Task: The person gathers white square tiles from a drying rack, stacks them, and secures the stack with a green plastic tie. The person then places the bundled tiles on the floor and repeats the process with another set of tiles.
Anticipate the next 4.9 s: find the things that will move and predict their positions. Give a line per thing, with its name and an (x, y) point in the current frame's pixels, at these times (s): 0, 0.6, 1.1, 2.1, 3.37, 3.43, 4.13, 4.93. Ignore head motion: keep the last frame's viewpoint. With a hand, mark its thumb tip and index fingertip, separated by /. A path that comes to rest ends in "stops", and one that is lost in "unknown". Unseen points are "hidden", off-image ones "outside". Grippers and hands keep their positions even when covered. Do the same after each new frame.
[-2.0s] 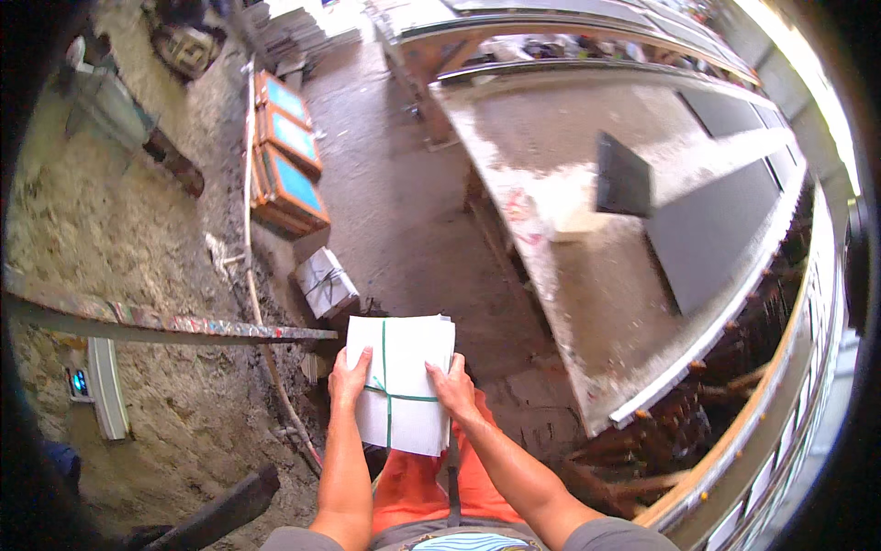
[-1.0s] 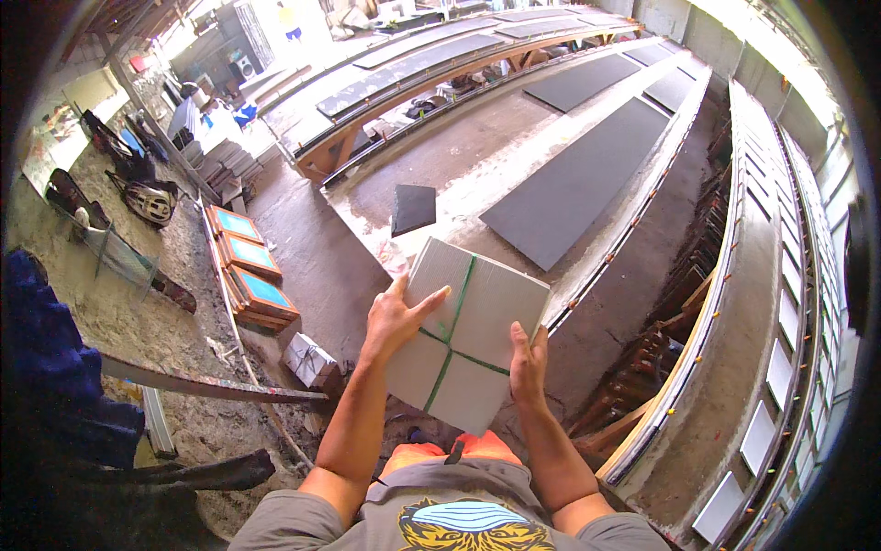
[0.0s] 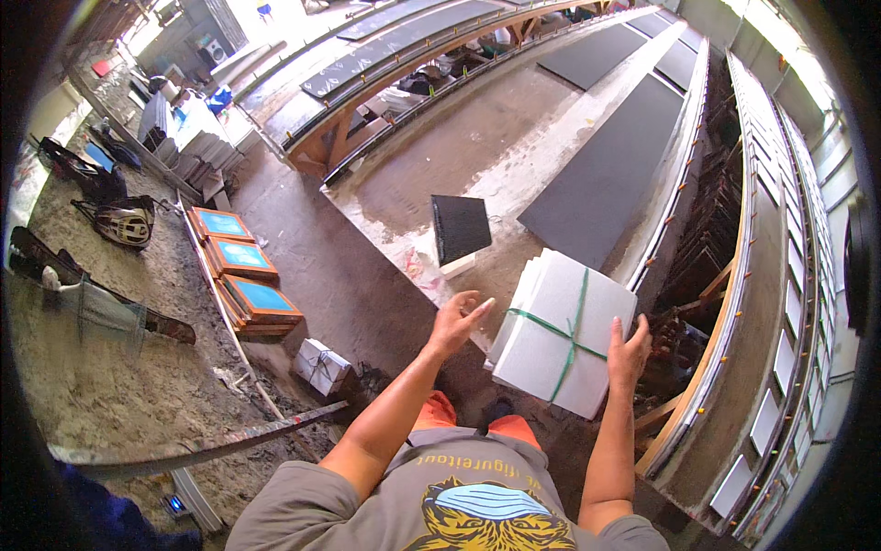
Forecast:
black square block: (461, 227) (467, 233) (420, 186) (355, 155) (352, 162) (355, 161) (411, 171) (411, 171)
cream plastic jug: (458, 263) (442, 254) (398, 216) (331, 174) (326, 171) (326, 169) (343, 168) (343, 168)
left hand: (490, 305)/(474, 295) (453, 272)/(442, 240) (415, 231)/(403, 214) (353, 192)/(340, 181) (352, 198)/(330, 183) (352, 200)/(327, 186) (465, 249)/(464, 227) (543, 339)/(549, 318)
right hand: (617, 322)/(643, 317) (488, 232)/(501, 234) (444, 187)/(441, 196) (368, 153)/(367, 160) (358, 144)/(373, 156) (360, 144)/(377, 156) (467, 179)/(487, 186) (568, 353)/(576, 355)

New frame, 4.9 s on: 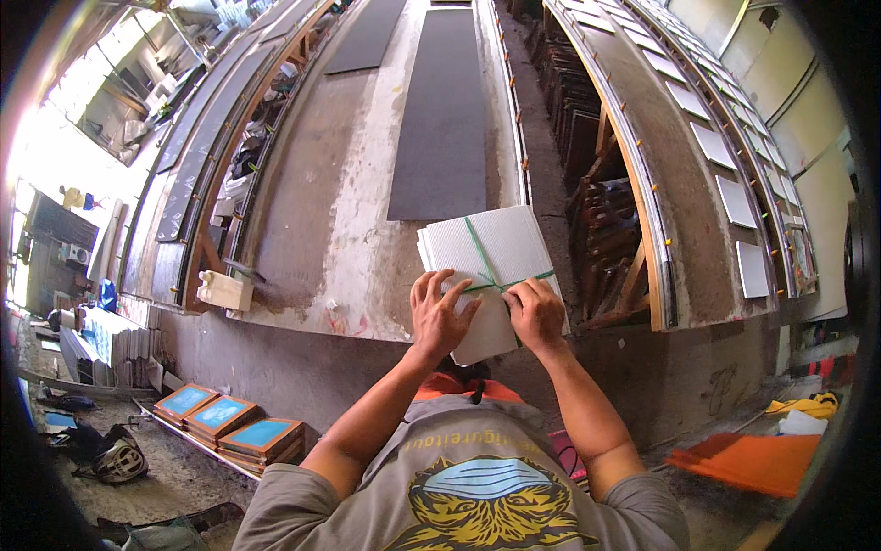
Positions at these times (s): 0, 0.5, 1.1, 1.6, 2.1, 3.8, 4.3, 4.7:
left hand: (475, 303)/(467, 283) (485, 300)/(481, 288) (474, 301)/(474, 292) (483, 298)/(478, 289) (485, 275)/(488, 281) (486, 279)/(484, 299) (480, 283)/(477, 313) (488, 283)/(480, 306)
right hand: (506, 297)/(514, 292) (510, 282)/(516, 285) (506, 273)/(504, 269) (504, 280)/(501, 280) (503, 269)/(506, 273) (501, 279)/(511, 297) (504, 290)/(519, 305) (505, 285)/(517, 289)

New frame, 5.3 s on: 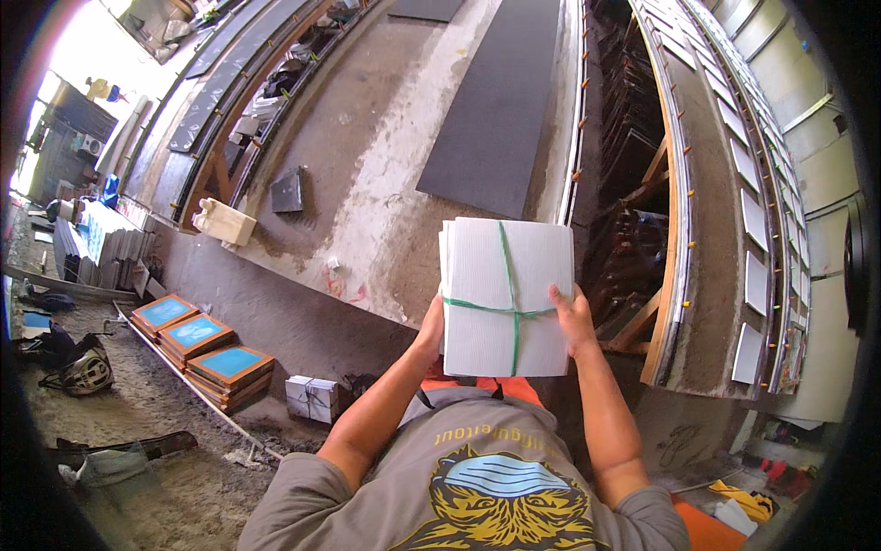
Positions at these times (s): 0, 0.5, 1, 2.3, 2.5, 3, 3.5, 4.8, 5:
large stack of white tiles: (507, 298) (470, 294) (464, 288) (465, 291) (466, 292) (467, 288) (471, 288) stops
green plastic tie: (516, 313) (444, 275) (458, 228) (471, 307) (471, 310) (479, 308) (477, 314) (482, 295) (480, 294)
left hand: (439, 289)/(461, 292) (341, 253)/(403, 234) (380, 259)/(397, 235) (402, 255)/(423, 258) (410, 270)/(399, 255) (469, 326)/(477, 296) (477, 314)/(473, 301) (440, 211)/(432, 241) (439, 190)/(429, 204)
right hand: (550, 287)/(551, 282) (529, 325)/(547, 295) (507, 332)/(507, 313) (512, 270)/(527, 266) (510, 282)/(527, 266) (496, 314)/(501, 308) (467, 324)/(479, 332) (509, 343)/(521, 363) (550, 342)/(546, 349)

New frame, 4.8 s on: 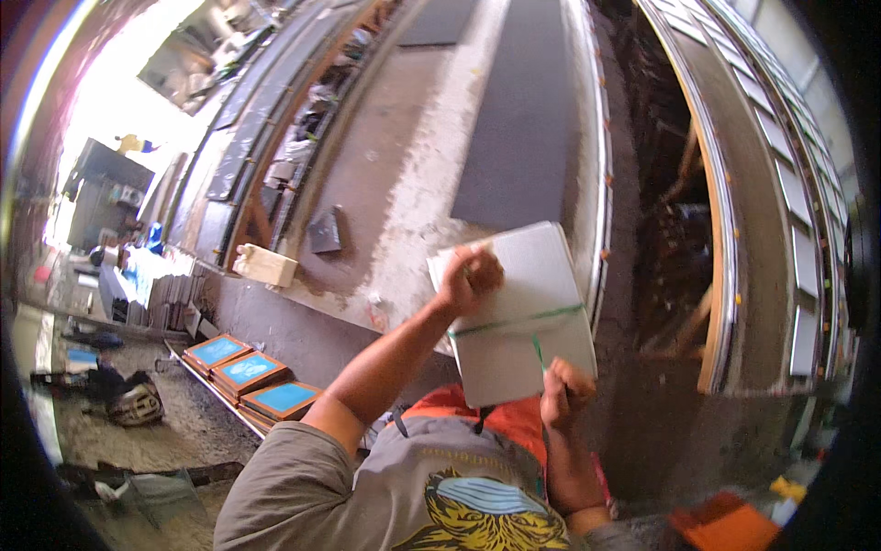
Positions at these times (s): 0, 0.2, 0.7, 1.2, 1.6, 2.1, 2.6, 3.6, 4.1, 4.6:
green plastic tie: (520, 321) (518, 319) (535, 319) (521, 321) (522, 300) (537, 285) (461, 202) (498, 311) (319, 357) (417, 353)
left hand: (468, 239)/(465, 270) (466, 217)/(459, 232) (511, 330)/(501, 326) (509, 339)/(492, 328) (456, 296)/(466, 313) (503, 293)/(506, 319) (457, 294)/(477, 274) (531, 323)/(534, 313) (301, 356)/(311, 359) (398, 333)/(354, 342)
right hand: (552, 369)/(565, 389) (595, 363)/(592, 371) (585, 384)/(594, 378) (538, 324)/(558, 319) (578, 296)/(595, 300) (554, 277)/(567, 284) (580, 225)/(583, 230) (471, 319)/(472, 294) (474, 318)/(472, 274) (537, 303)/(575, 246)

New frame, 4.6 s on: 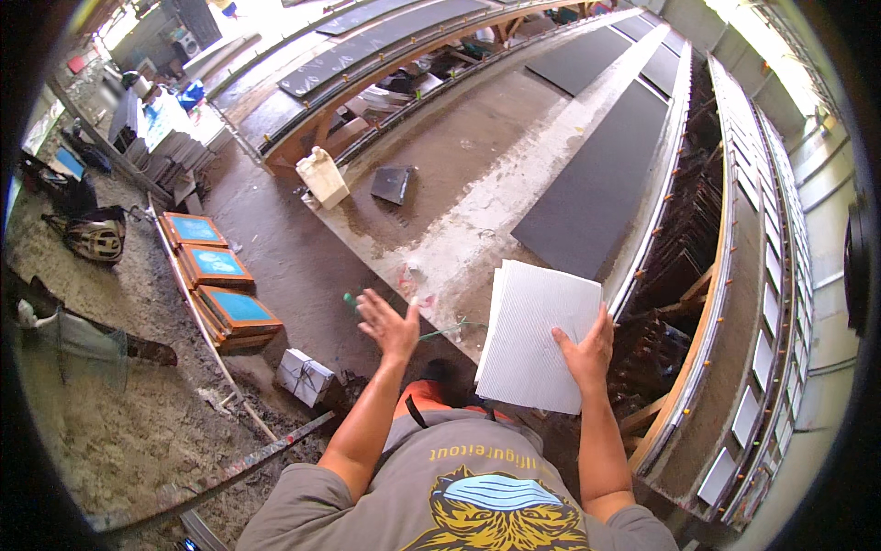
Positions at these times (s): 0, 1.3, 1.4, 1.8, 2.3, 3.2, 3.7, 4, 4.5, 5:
green plastic tie: (427, 331) (454, 327) (454, 327) (454, 327) (454, 327) (454, 327) hidden hidden hidden hidden
small stack of white tiles: hidden (617, 363) (624, 373) (582, 368) (590, 357) (626, 405) (663, 428) (681, 411) (698, 387) (711, 356)
white square tile: hidden hidden hidden hidden hidden (644, 415) (681, 430) (702, 432) (756, 413) (775, 349)
left hand: (421, 305)/(374, 292) (606, 423)/(580, 344) (605, 431)/(587, 350) (554, 403)/(545, 344) (581, 391)/(558, 335) (642, 400)/(625, 388) (676, 404)/(653, 410) (682, 398)/(674, 403) (702, 355)/(693, 363) (716, 326)/(712, 339)
right hand: (557, 335)/(605, 307) (625, 381)/(607, 372) (626, 388)/(607, 376) (609, 393)/(591, 381) (613, 383)/(593, 372) (653, 441)/(641, 434) (691, 452)/(682, 453) (707, 457)/(703, 454) (742, 438)/(747, 435) (761, 394)/(758, 389)

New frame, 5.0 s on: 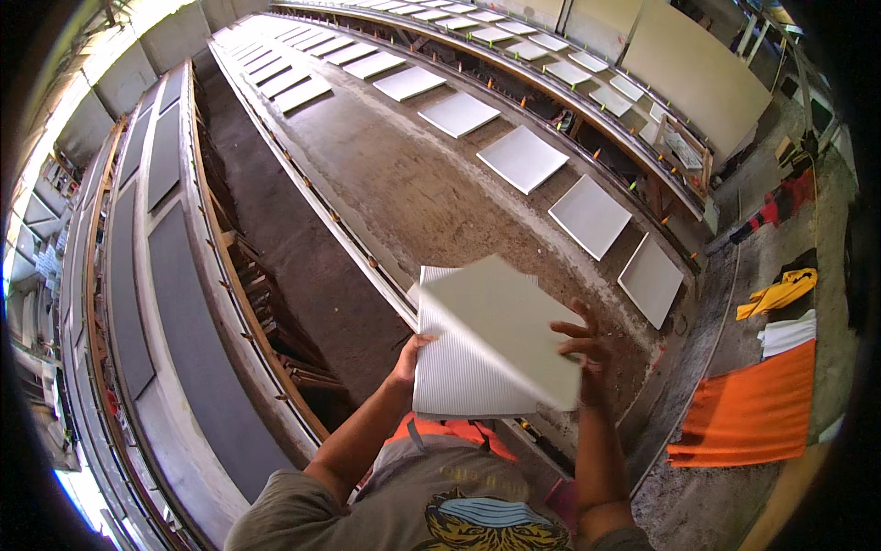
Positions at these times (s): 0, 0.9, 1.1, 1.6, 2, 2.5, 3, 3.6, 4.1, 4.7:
small stack of white tiles: (468, 351) (368, 235) (352, 211) (324, 188) (290, 174) (281, 167) (289, 164) (318, 151) (334, 166) (320, 184)
white square tile: (502, 328) (394, 211) (379, 196) (357, 113) (344, 105) (341, 125) (339, 116) stops
white square tile: hidden hidden hidden hidden (290, 174) (281, 167) (289, 164) (321, 149) (352, 157) (389, 145)
left hand: (424, 339)/(445, 330) (343, 233)/(361, 237) (328, 208)/(347, 213) (287, 182)/(299, 183) (258, 171)/(271, 177) (253, 162)/(265, 173) (259, 156)/(275, 171) (295, 148)/(314, 160) (310, 145)/(331, 162) (286, 175)/(292, 179)
right hand: (572, 355)/(560, 345) (425, 242)/(440, 241) (418, 226)/(423, 227) (380, 138)/(385, 140) (362, 120)/(362, 124) (354, 141)/(356, 144) (334, 147)/(344, 131) (323, 147)/(357, 142) (365, 153)/(389, 164) (409, 167)/(409, 148)

